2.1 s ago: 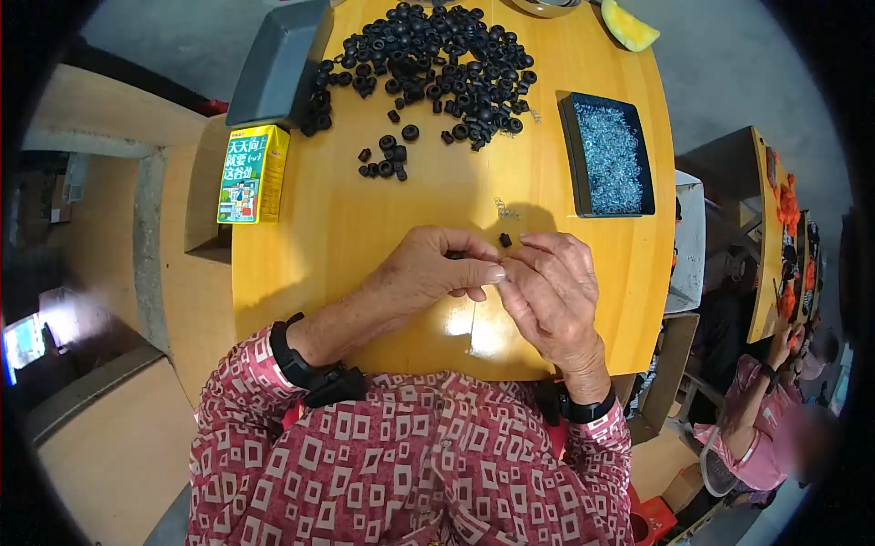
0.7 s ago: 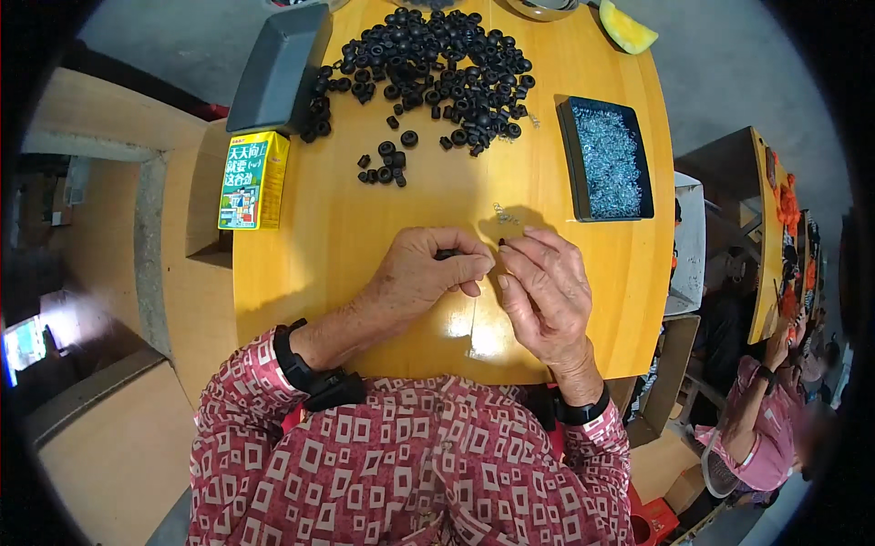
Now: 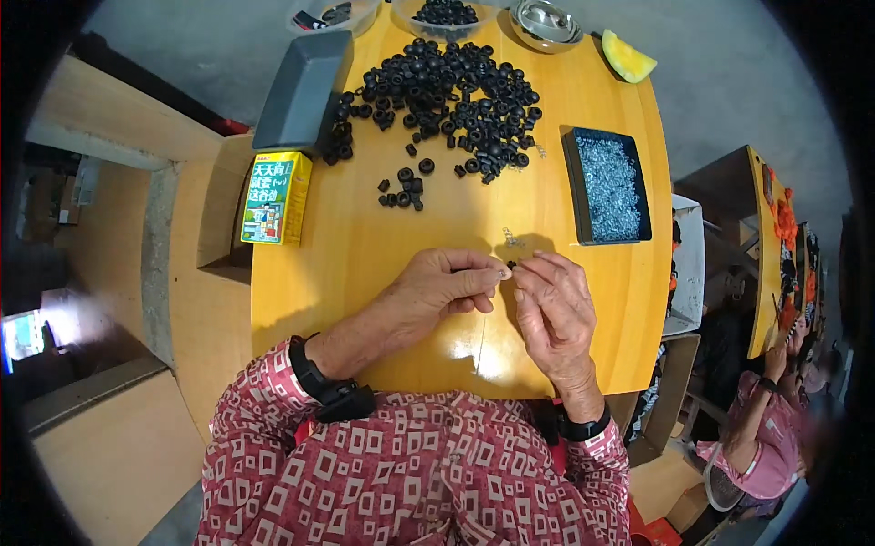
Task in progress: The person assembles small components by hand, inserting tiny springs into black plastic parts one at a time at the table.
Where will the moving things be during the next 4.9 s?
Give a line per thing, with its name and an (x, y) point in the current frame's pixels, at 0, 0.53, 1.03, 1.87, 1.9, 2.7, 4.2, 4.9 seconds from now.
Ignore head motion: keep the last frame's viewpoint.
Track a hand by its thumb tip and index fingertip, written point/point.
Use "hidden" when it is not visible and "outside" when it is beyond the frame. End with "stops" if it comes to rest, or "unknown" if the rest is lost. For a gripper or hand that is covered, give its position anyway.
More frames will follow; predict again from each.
round black plastic cap: hidden hidden hidden (497, 290) (497, 290) (501, 287) (498, 263) (494, 264)
tiny metal spring: (507, 273) (517, 278) (520, 281) (523, 296) (521, 296) hidden hidden hidden
left hand: (493, 274)/(501, 277) (498, 277)/(511, 279) (502, 278)/(518, 286) (507, 307)/(520, 281) (506, 305)/(519, 279) (494, 293)/(507, 279) (488, 267)/(498, 252) (494, 278)/(499, 256)
right hand: (521, 290)/(520, 272) (522, 293)/(526, 273) (525, 292)/(529, 282) (534, 302)/(537, 291) (532, 302)/(536, 292) (511, 302)/(516, 290) (506, 286)/(513, 260) (512, 301)/(500, 261)

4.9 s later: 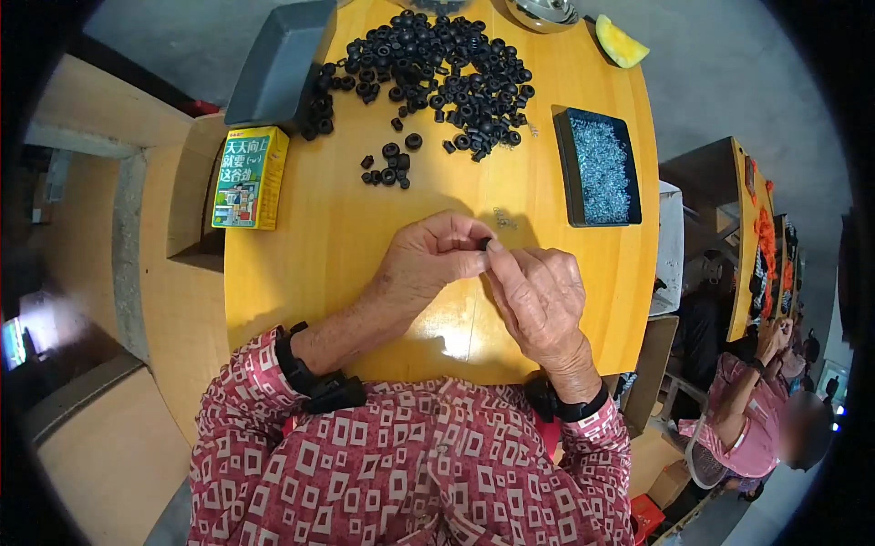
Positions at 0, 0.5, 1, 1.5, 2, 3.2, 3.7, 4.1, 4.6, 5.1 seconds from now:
round black plastic cap: (484, 244) (483, 244) (485, 247) (487, 248) (491, 252) (495, 260) stops
left hand: (484, 259)/(488, 236) (481, 262)/(483, 239) (484, 263)/(485, 240) (485, 265)/(486, 242) (487, 269)/(491, 246) (490, 270)/(500, 253) (491, 275)/(499, 260) (490, 274)/(502, 258) (493, 277)/(506, 262) (492, 270)/(502, 255)
right hand: (502, 283)/(493, 241) (496, 277)/(512, 241) (501, 276)/(507, 256) (503, 274)/(510, 257) (504, 277)/(513, 260) (514, 271)/(522, 253) (515, 278)/(517, 255) stops

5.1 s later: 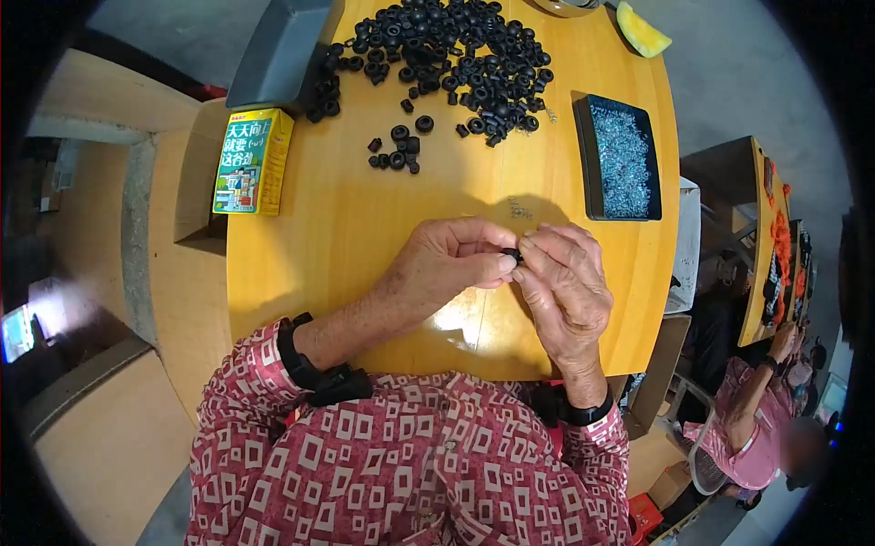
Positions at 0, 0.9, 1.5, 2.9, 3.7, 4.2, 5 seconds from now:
right hand: (519, 269)/(524, 245) (522, 267)/(527, 248) (521, 269)/(525, 243) (512, 264)/(538, 234) (516, 262)/(538, 236) (516, 264)/(541, 262) (512, 261)/(539, 257)

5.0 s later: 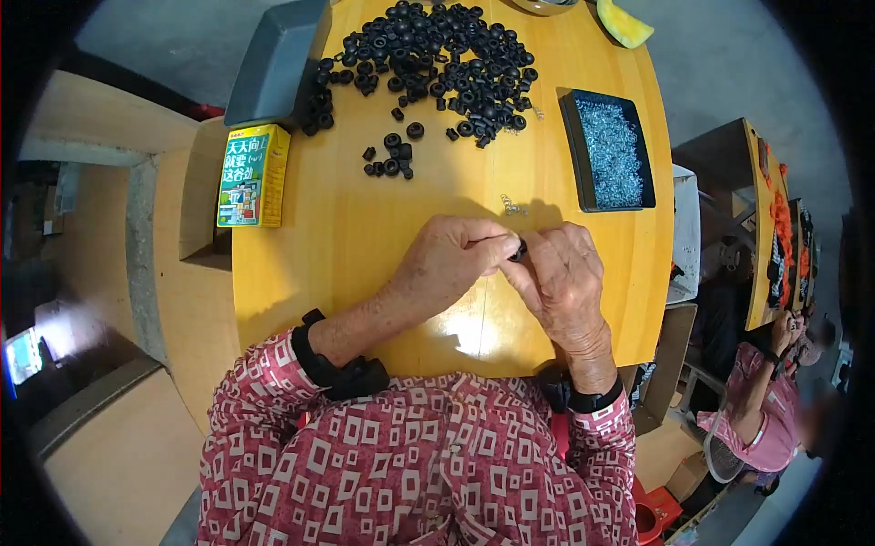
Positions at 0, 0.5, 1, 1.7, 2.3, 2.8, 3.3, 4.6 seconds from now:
left hand: (508, 246)/(511, 246) (505, 257)/(510, 256) (508, 259)/(511, 264) (498, 230)/(507, 227) (506, 261)/(508, 261) (503, 265)/(511, 260) (506, 256)/(514, 252) (504, 251)/(513, 245)
right hand: (508, 258)/(533, 253) (506, 264)/(533, 258) (509, 273)/(531, 254) (502, 266)/(529, 263) (508, 266)/(539, 267) (517, 278)/(536, 279) (522, 267)/(541, 267) (522, 265)/(527, 255)

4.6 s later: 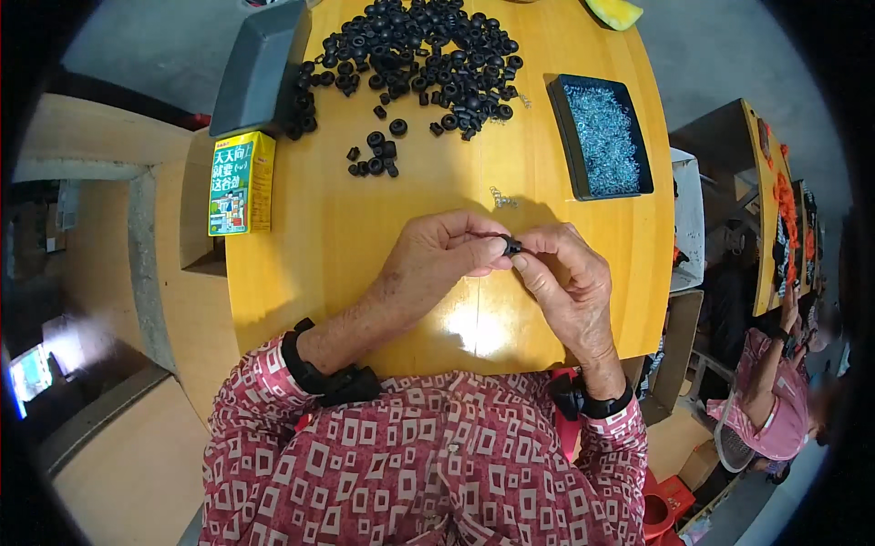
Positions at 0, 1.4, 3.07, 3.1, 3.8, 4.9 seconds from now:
round black plastic cap: (509, 246) (523, 260) (511, 261) (512, 260) (514, 255) (519, 251)
left hand: (498, 245)/(508, 239) (509, 250)/(516, 253) (507, 273)/(516, 260) (507, 272)/(516, 259) (509, 264)/(515, 256) (508, 256)/(511, 257)
right hand: (519, 259)/(523, 248) (514, 272)/(533, 237) (523, 282)/(531, 267) (523, 280)/(532, 266) (517, 275)/(524, 251) (502, 270)/(523, 237)

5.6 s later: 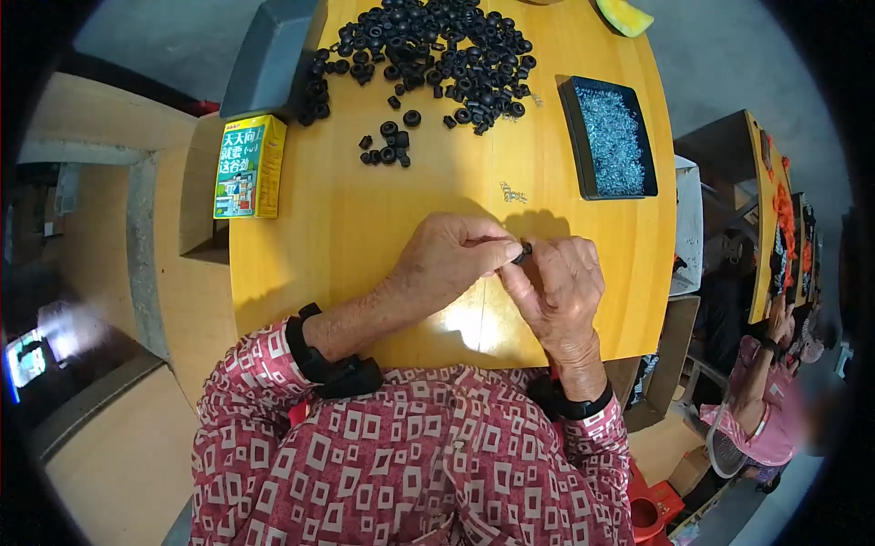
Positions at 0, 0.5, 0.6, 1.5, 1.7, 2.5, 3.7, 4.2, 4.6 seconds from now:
right hand: (512, 263)/(531, 243) (510, 258)/(531, 259) (511, 254)/(532, 264) (516, 263)/(519, 228) (521, 263)/(518, 237) (523, 266)/(536, 251) (528, 267)/(538, 246) (526, 265)/(532, 244) (526, 266)/(529, 244)

